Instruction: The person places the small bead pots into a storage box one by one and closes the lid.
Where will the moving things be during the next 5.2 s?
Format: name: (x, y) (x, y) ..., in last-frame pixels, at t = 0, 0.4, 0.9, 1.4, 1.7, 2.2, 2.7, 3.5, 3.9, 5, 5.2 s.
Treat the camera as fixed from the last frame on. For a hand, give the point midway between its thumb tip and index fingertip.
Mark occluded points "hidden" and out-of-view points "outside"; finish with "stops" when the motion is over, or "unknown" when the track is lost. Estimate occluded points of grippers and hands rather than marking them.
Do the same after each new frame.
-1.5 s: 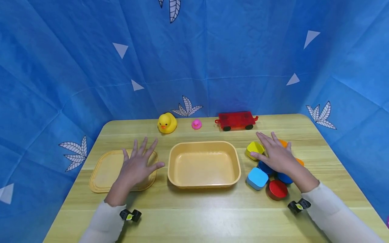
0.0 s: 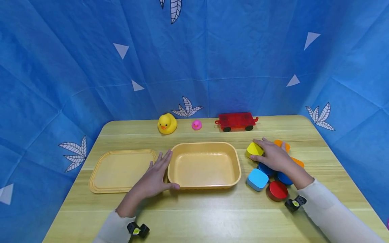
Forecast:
yellow square bead pot: (255, 150) (254, 147) (246, 142) (231, 143) (220, 147) (203, 154) (190, 158) (183, 159) stops
right hand: (252, 148) (251, 145) (244, 141) (229, 142) (218, 146) (203, 153) (189, 157) (183, 157) (183, 158) (206, 156) (212, 156)

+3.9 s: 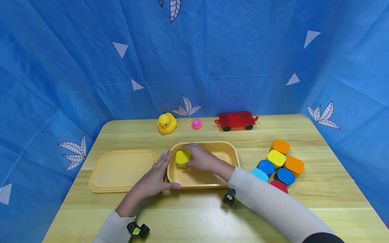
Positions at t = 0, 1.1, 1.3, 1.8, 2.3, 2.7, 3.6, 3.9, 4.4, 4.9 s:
light blue square bead pot: (260, 175) (260, 175) (260, 175) (260, 175) (260, 175) (260, 175) (258, 181) (259, 177) (254, 168) (241, 163)
right hand: (183, 157) (206, 155) (212, 155) (232, 158) (250, 167) (254, 175) (254, 178) (254, 173) (250, 165) (238, 162)

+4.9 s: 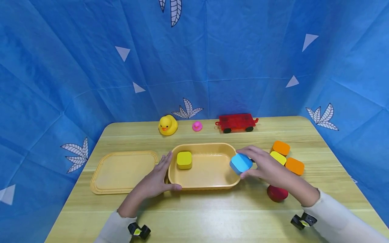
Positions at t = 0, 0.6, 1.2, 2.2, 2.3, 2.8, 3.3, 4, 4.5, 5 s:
light blue square bead pot: (241, 164) (223, 158) (209, 156) (197, 159) stops
right hand: (239, 163) (222, 156) (209, 156) (198, 159) (198, 159) (202, 156) (211, 156) (223, 156) (239, 155) (255, 159)

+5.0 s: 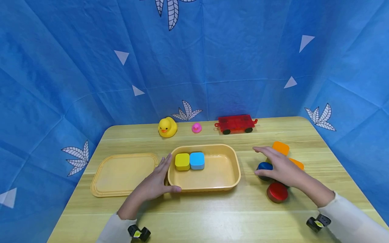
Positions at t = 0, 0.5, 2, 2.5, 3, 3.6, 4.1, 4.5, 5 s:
dark blue round bead pot: (264, 169) (266, 171) (261, 167) (256, 161) (244, 155) (226, 156) (214, 158) (211, 159) (210, 159)
right hand: (254, 160) (262, 168) (258, 166) (252, 161) (243, 154) (224, 155) (213, 156) (210, 158) (209, 159)

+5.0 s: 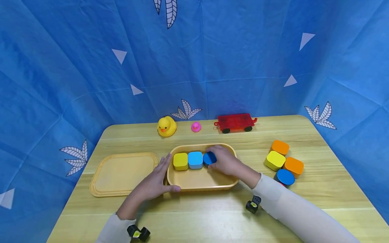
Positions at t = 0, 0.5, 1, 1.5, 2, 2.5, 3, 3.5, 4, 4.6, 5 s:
orange square bead pot: (280, 148) (280, 148) (280, 148) (280, 148) (280, 148) (280, 148) (280, 148) (281, 148) (281, 148) (280, 145) (278, 140)
right hand: (208, 158) (210, 156) (219, 154) (229, 151) (249, 151) (273, 146) (281, 146) (281, 146) (279, 147) (278, 144) (276, 138)

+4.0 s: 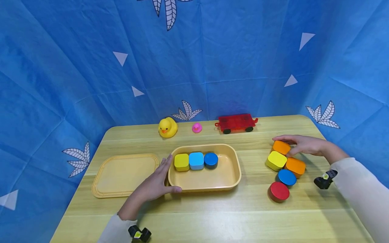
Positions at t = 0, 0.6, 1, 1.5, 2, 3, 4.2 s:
orange square bead pot: (281, 148) (280, 146) (278, 140) (263, 143) (247, 148) (227, 154) (224, 159)
right hand: (280, 147) (279, 144) (277, 138) (261, 139) (246, 145) (226, 152) (222, 157)

